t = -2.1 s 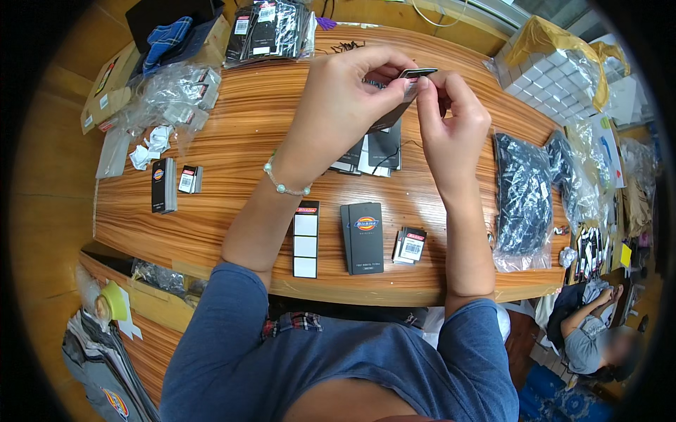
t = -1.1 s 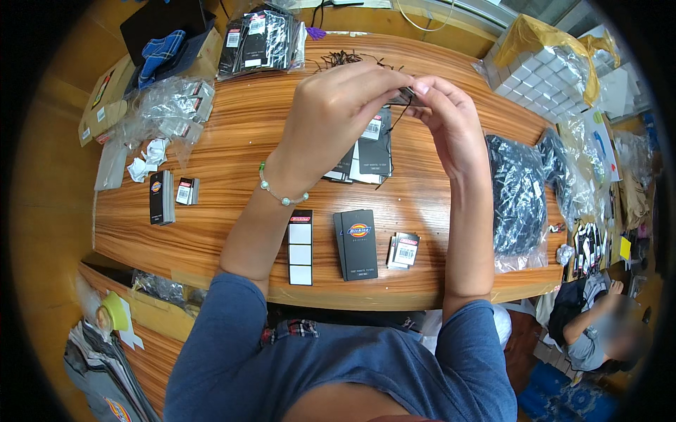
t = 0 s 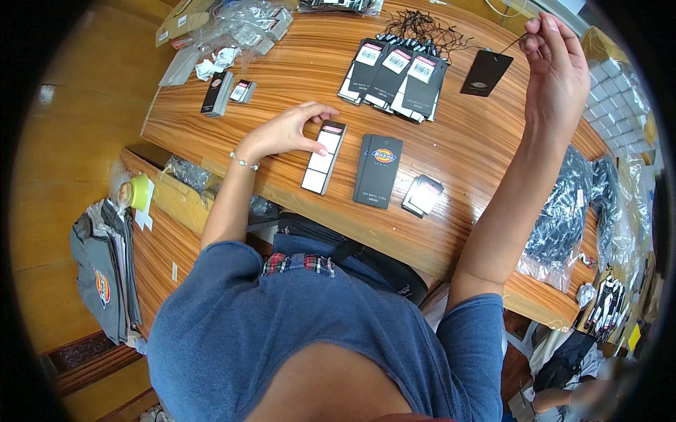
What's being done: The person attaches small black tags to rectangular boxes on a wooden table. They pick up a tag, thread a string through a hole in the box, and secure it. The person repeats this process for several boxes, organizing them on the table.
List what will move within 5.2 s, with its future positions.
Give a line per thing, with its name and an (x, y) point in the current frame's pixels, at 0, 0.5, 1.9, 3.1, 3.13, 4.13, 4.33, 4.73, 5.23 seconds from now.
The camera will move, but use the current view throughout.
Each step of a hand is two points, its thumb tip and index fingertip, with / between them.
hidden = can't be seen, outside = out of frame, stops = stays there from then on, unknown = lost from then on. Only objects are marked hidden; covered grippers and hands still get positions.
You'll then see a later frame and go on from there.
black hang tag with barcode label: (486, 74) (501, 93) (443, 81) (444, 63) (446, 63) (471, 60) (464, 77) (440, 72) (438, 62)
black string with plastic seal: (509, 45) (513, 44) (456, 63) (482, 32) (482, 31) (490, 22) (498, 32) (497, 46) (494, 44)
narrow tag with white squares: (322, 156) (322, 126) (434, 5) (447, 24) (447, 22) (456, 38) (444, 32) (465, 30) (403, 62)
left hand: (327, 153)/(336, 117) (324, 106)/(331, 81) (439, 24)/(451, 5) (426, 37)/(446, 31) (427, 34)/(445, 28) (466, 63)/(478, 39) (464, 55)/(469, 39) (460, 38)/(465, 36) (462, 51)/(464, 36)
right hand: (552, 26)/(540, 13) (537, 19)/(533, 5) (466, 21)/(484, 13) (553, 29)/(542, 22) (554, 30)/(544, 23) (551, 30)/(539, 14) (572, 39)/(557, 23) (585, 46)/(574, 32) (581, 43)/(571, 27)

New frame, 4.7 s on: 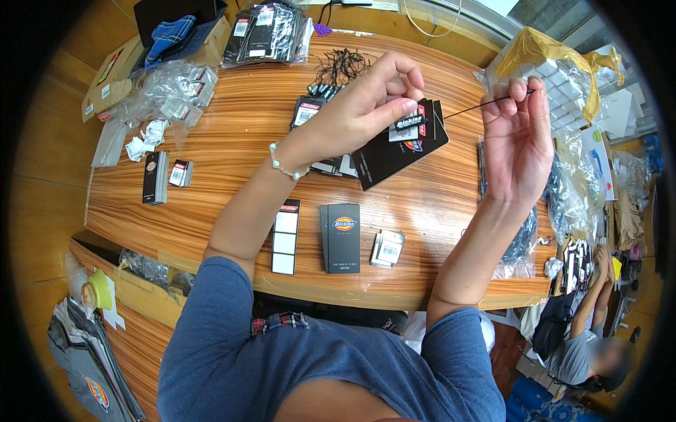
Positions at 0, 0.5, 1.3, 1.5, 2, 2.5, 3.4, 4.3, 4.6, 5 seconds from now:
black hang tag with barcode label: (399, 150) (398, 140) (390, 130) (396, 148) (394, 142) (384, 136) (376, 137) (333, 127) (333, 134) (330, 139)
black string with plastic seal: (456, 113) (455, 111) (393, 90) (389, 86) (389, 88) (384, 97) (391, 76) (378, 74) (363, 64) (351, 72)
narrow tag with white squares: (431, 110) (370, 159) (397, 134) (400, 161) hidden hidden (375, 156) (323, 158) (328, 163) (329, 165)
left hand: (417, 107)/(421, 102) (420, 122)/(420, 103) (397, 94)/(410, 78) (394, 91)/(406, 75) (394, 92)/(406, 76) (396, 99)/(409, 87) (400, 82)/(398, 52) (350, 102)/(353, 88) (347, 109)/(345, 96) (342, 106)/(331, 83)
right hand: (546, 99)/(537, 86) (544, 99)/(536, 85) (426, 96)/(436, 77) (428, 96)/(439, 77) (427, 98)/(438, 78) (418, 98)/(429, 81) (437, 75)/(417, 80) (435, 41)/(421, 37) (413, 19)/(393, 19) (374, 31)/(365, 36)

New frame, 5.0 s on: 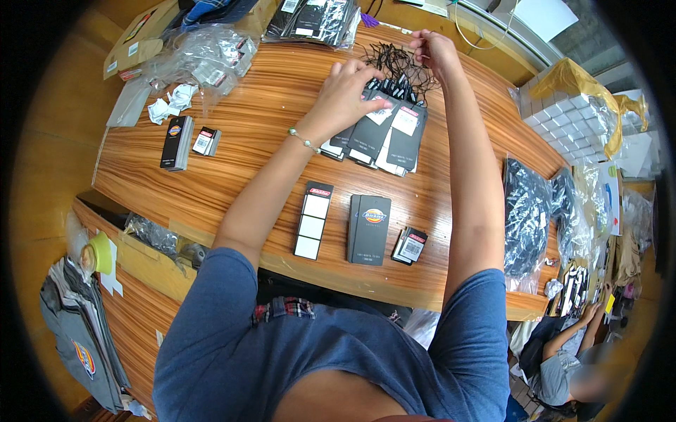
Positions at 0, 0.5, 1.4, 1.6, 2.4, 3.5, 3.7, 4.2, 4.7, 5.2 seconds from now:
black string with plastic seal: (404, 70) (384, 87) hidden hidden hidden hidden hidden hidden hidden hidden
black Dickies hang tag: (371, 230) (371, 230) (370, 227) (361, 232) (392, 264) (438, 160) (428, 140) (420, 134) (422, 87) (417, 90)
small barcode tag: (412, 245) (412, 245) (414, 241) (416, 242) (401, 266) (443, 158) (434, 140) (423, 134) (426, 83) (425, 81)
black string with plastic seal: hidden hidden (480, 254) (480, 254) (480, 254) (475, 116) (465, 96) (474, 100) (475, 127) (427, 113)
left hand: (385, 100)/(377, 76) (348, 48)/(343, 13) (369, 220)/(365, 188) (366, 213)/(367, 192) (398, 249)/(405, 222) (451, 146)/(458, 137) (442, 125)/(448, 118) (424, 123)/(430, 113) (420, 76)/(418, 58) (425, 75)/(422, 57)
right hand: (422, 32)/(412, 35) (439, 57)/(434, 52) (414, 242)/(426, 227) (421, 238)/(426, 225) (414, 255)/(431, 236) (496, 113)/(491, 111) (490, 87)/(486, 81) (543, 99)/(542, 89) (512, 85)/(514, 73) (444, 83)/(448, 77)

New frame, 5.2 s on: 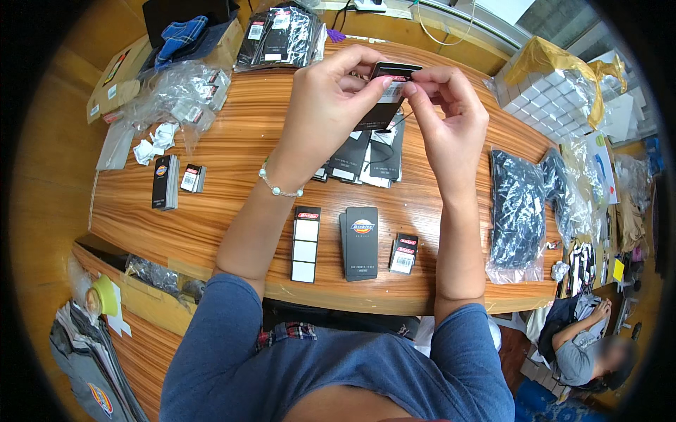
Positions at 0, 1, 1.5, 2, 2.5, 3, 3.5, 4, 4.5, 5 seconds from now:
black Dickies hang tag: (384, 99) (401, 84) (408, 85) (414, 103) (398, 123) (481, 147) (485, 178) (474, 137) (413, 168) (412, 166)
small barcode tag: (391, 89) hidden hidden hidden (406, 116) (450, 143) (488, 171) (471, 134) (410, 164) hidden
black string with plastic seal: (399, 121) (403, 127) (405, 126) (415, 118) (456, 96) (476, 136) (482, 168) (494, 128) (434, 146) (423, 139)
narrow tag with white squares: (305, 245) (305, 245) (305, 245) (305, 245) (305, 245) (305, 245) (305, 245) (329, 181) (410, 116) (406, 84)
left hand: (392, 82)/(386, 65) (397, 99)/(397, 83) (393, 96)/(397, 86) (398, 102)/(407, 96) (409, 106)/(414, 74) (344, 127)/(356, 100) (304, 234)/(304, 198) (313, 152)/(313, 126) (419, 87)/(425, 63) (410, 80)/(412, 63)
right hand: (412, 87)/(416, 80) (415, 90)/(422, 66) (414, 90)/(414, 66) (440, 75)/(435, 75) (534, 88)/(525, 81) (545, 91)/(542, 72) (560, 98)/(554, 79) (530, 92)/(528, 72) (443, 81)/(455, 70) (434, 81)/(448, 66)

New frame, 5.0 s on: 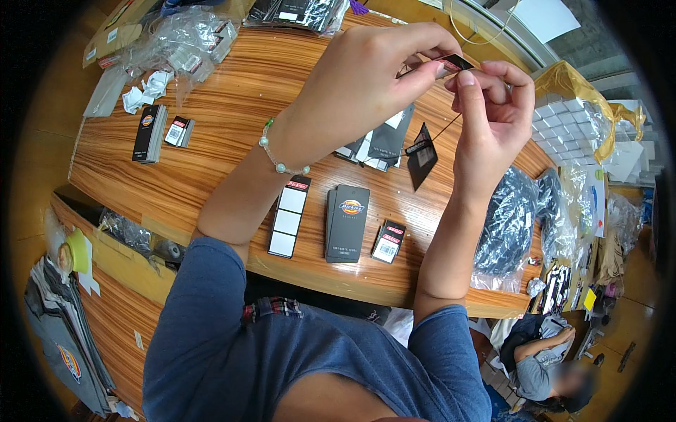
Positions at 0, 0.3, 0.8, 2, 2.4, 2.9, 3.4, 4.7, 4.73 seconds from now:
black Dickies hang tag: (421, 156) (418, 138) (412, 151) (425, 130) (411, 95) (398, 99) (417, 121) (404, 100) (399, 100)
small barcode tag: hidden hidden hidden hidden (445, 87) (433, 112) (430, 119) hidden hidden
black string with plastic seal: (440, 131) (444, 126) (435, 127) (479, 84) (479, 91) (463, 134) (464, 100) (456, 96) (454, 96)
narrow tag with white squares: (441, 70) (448, 73) (448, 77) hidden (429, 122) (432, 170) (403, 157) (441, 121) (438, 121)
left hand: (443, 66)/(449, 51) (437, 72)/(447, 58) (436, 80)/(447, 66) (432, 74)/(451, 69) (447, 86)/(451, 78) (393, 40)/(440, 91) (434, 95)/(448, 81) (431, 52)/(439, 42) (431, 51)/(439, 42)
right hand: (465, 74)/(484, 64) (461, 75)/(479, 65) (456, 73)/(471, 52) (551, 99)/(544, 93) (548, 103)/(539, 92) (538, 102)/(526, 94) (548, 100)/(541, 88) (498, 85)/(504, 65) (498, 85)/(504, 65)

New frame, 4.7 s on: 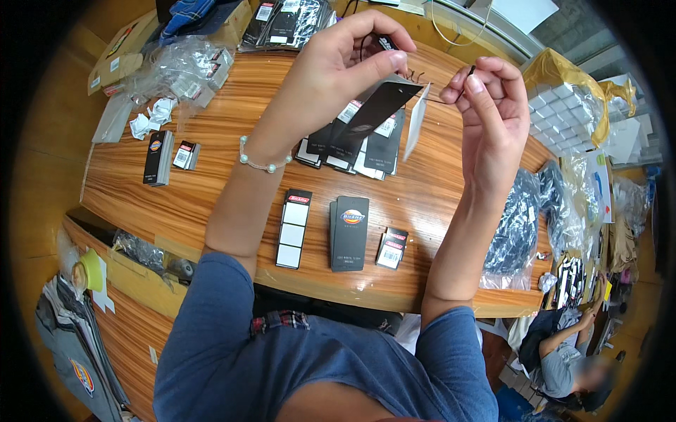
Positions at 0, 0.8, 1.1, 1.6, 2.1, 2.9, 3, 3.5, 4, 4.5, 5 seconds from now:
black Dickies hang tag: (380, 110) (392, 137) (385, 132) (377, 150) (379, 141) (399, 130) (410, 131) (394, 118) (321, 118) (327, 123) (322, 125)
small barcode tag: hidden (396, 129) (390, 125) (379, 136) (381, 132) (413, 107) (413, 108) (410, 101) (325, 98) (329, 106) (325, 108)
black string with plastic seal: (431, 99) (412, 79) (406, 83) (406, 77) (407, 88) (460, 68) (460, 68) (460, 79) (367, 61) (366, 64) (336, 82)
narrow tag with white squares: (415, 124) hidden hidden hidden hidden (385, 158) (397, 174) (361, 137) (306, 148) (316, 150) (310, 150)
left hand: (403, 60)/(410, 50) (411, 84)/(413, 62) (405, 89)/(411, 72) (405, 86)/(409, 66) (409, 100)/(415, 76) (417, 100)/(429, 60) (412, 100)/(424, 67) (411, 99)/(427, 75) (327, 95)/(331, 79) (332, 108)/(335, 87) (325, 83)/(321, 63)
right hand: (472, 82)/(476, 62) (425, 98)/(439, 79) (422, 101)/(434, 83) (427, 98)/(440, 77) (420, 100)/(433, 76) (474, 70)/(455, 63) (474, 72)/(459, 62) (482, 71)/(465, 63) (421, 24)/(409, 34) (384, 30)/(378, 36) (426, 98)/(420, 91)

